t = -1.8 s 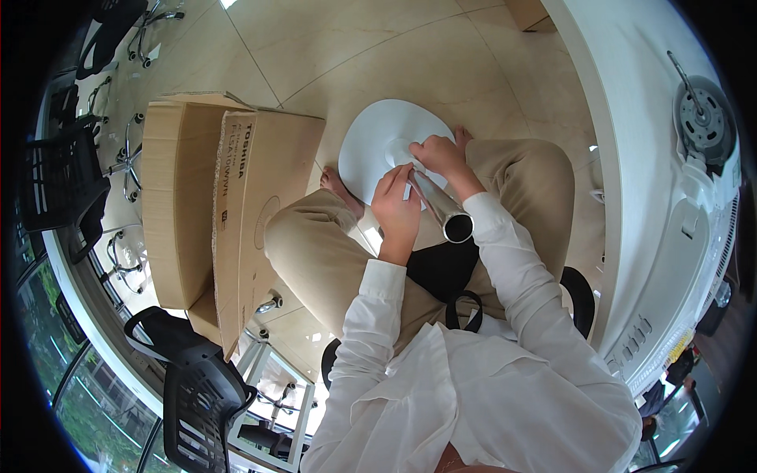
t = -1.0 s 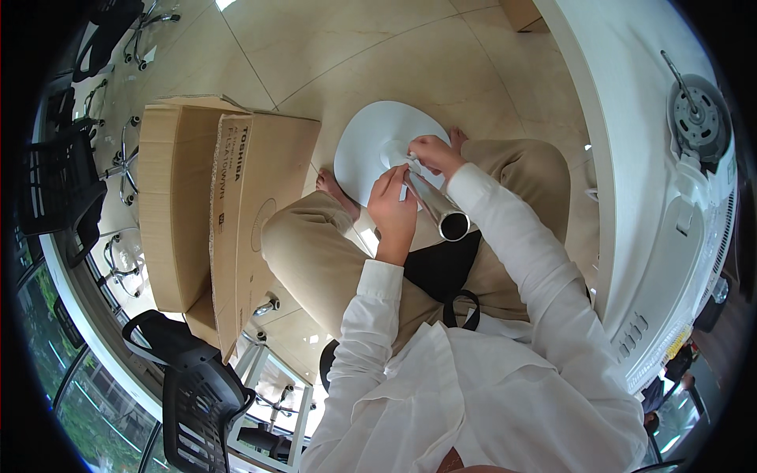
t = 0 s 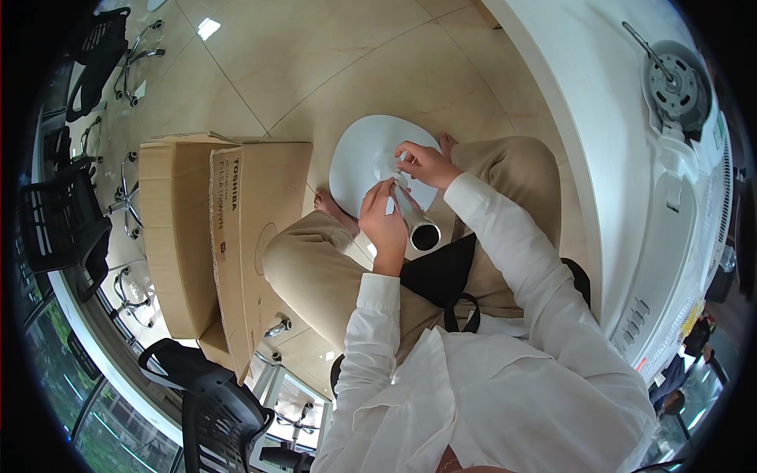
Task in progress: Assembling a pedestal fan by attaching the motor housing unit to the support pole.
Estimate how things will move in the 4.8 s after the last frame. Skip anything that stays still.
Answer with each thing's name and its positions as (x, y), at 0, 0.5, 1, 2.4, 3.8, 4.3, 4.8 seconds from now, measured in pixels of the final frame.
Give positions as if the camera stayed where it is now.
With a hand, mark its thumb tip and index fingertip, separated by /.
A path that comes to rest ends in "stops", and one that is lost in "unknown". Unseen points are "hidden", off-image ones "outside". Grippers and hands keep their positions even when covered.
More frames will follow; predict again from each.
left hand: (398, 192)/(393, 181) (395, 188)/(386, 180) (400, 188)/(388, 179) (373, 183)/(375, 169) (366, 162)/(380, 148) (366, 156)/(378, 140) (374, 157)/(383, 139)
right hand: (401, 167)/(399, 164) (408, 172)/(392, 160) (406, 167)/(401, 162) (394, 150)/(405, 158) (391, 166)/(390, 161) (369, 158)/(377, 159) (394, 169)/(386, 153)

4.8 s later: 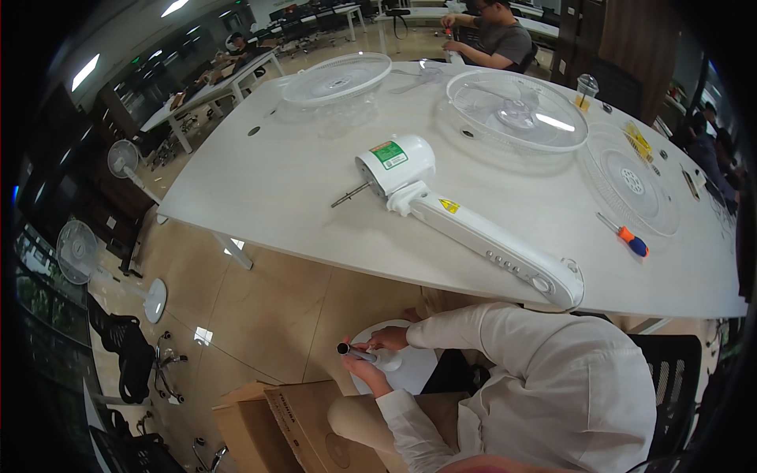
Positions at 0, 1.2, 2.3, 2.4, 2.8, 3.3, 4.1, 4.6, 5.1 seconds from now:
left hand: (347, 351)/(347, 340) (371, 349)/(364, 345) (376, 343)/(367, 339) (376, 346)/(367, 342) (374, 342)/(366, 339) (371, 348)/(367, 347) (366, 363)/(350, 352) (370, 357)/(361, 350) (357, 353)/(348, 348)
right hand: (378, 352)/(367, 348) (371, 349)/(383, 349) (373, 347)/(382, 343) (374, 351)/(379, 348) (380, 342)/(378, 342) (373, 350)/(375, 350) (372, 336)/(373, 339) (383, 338)/(382, 340) (399, 334)/(398, 336)

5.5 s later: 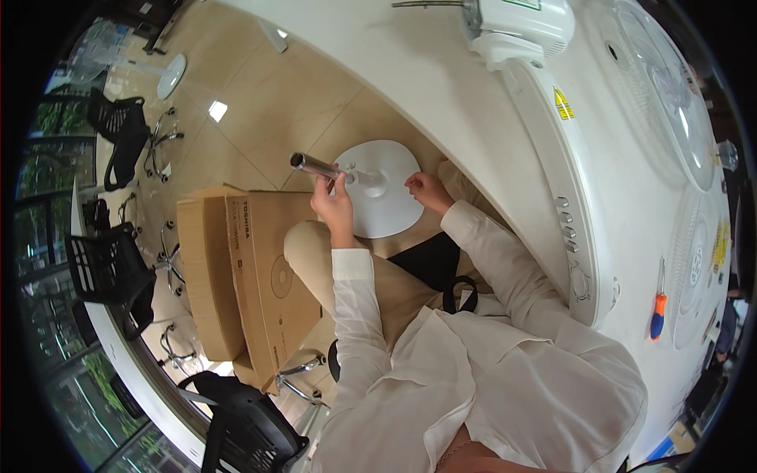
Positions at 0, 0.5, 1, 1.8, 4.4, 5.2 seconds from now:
left hand: (343, 174)/(335, 166) (312, 202)/(306, 192) (341, 243)/(341, 231) (339, 256)/(336, 245) (355, 187)/(341, 179) (366, 197)/(353, 187)
right hand: (410, 187)/(407, 186) (408, 197)/(403, 197) (401, 236)/(398, 232) (393, 253)/(389, 250) (349, 158)/(351, 162) (349, 179)/(356, 180)

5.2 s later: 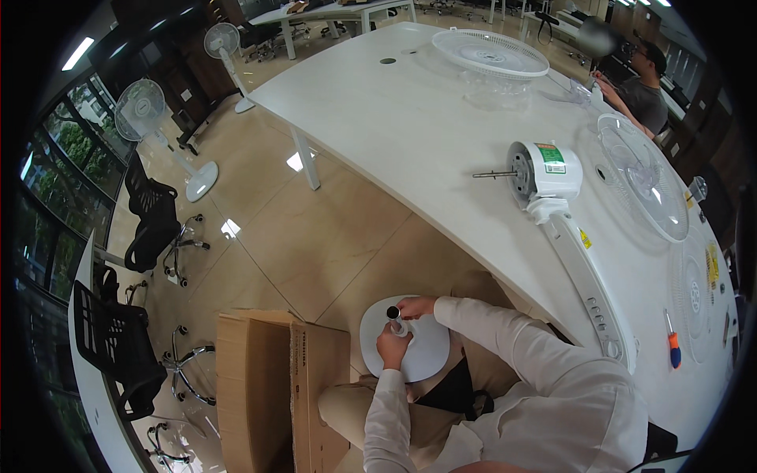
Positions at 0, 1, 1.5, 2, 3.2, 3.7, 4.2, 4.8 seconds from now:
left hand: (411, 335)/(397, 327) (412, 334)/(396, 325) (412, 337)/(399, 324) (412, 340)/(396, 330) (403, 339)/(396, 335) (404, 337)/(402, 328) (376, 325)/(381, 312) (389, 330)/(382, 309)
right hand: (394, 319)/(399, 320) (399, 319)/(400, 323) (402, 320)/(399, 321) (405, 322)/(401, 323) (398, 322)/(412, 326) (399, 303)/(406, 307) (613, 356)/(611, 339) (543, 242)/(559, 199)

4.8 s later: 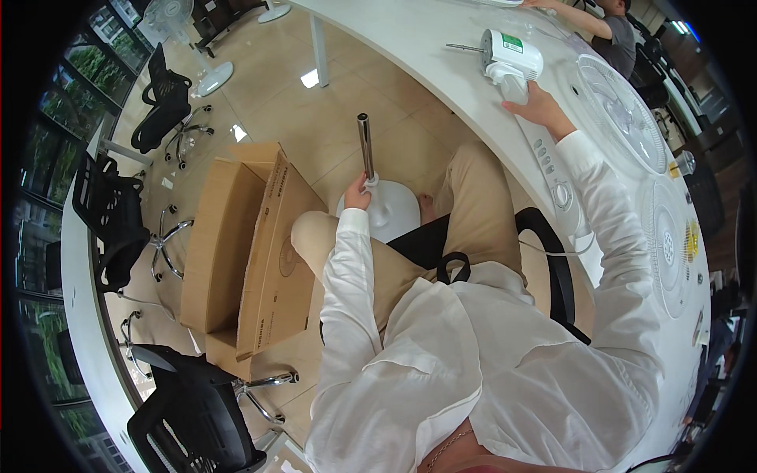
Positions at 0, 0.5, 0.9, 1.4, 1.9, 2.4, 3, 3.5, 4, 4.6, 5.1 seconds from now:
white fan motor housing with control column: (526, 109) (532, 98) (528, 86) (478, 20) (439, 4) (378, 3) (307, 16) stops
left hand: (365, 192)/(362, 171) (361, 205)/(366, 190) (367, 206)/(373, 194) (360, 214)/(364, 200) (351, 151)/(346, 121) (347, 137)/(340, 100) (351, 136)/(337, 111) (375, 136)/(338, 111) (378, 127)/(333, 115) stops
right hand: (504, 105)/(525, 85) (519, 84)/(525, 79) (522, 70)/(521, 50) outside outside (375, 0)/outside (337, 17)/outside (327, 18)/outside stops

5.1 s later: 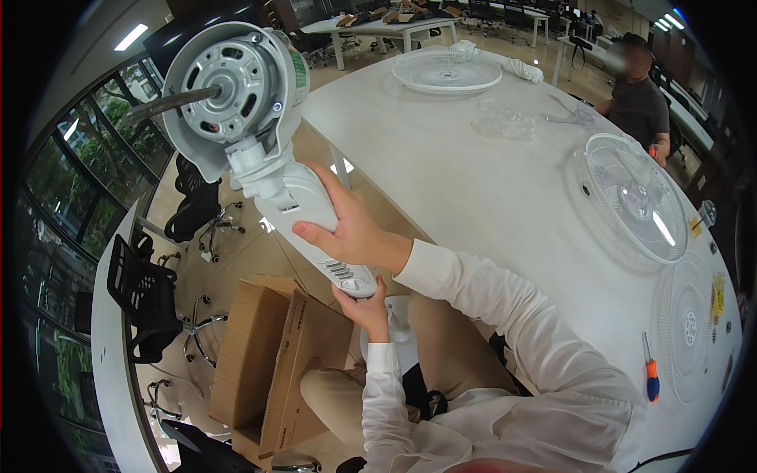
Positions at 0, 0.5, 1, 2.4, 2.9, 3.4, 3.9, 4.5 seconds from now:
white fan motor housing with control column: (287, 187) (295, 183) (290, 188) (303, 193) (305, 194) (300, 192) (295, 192) (293, 186)
right hand: (296, 232)/(302, 164) (300, 228)/(316, 163) (299, 233)/(311, 166) (311, 236)/(322, 171) (313, 234)/(325, 172) stops

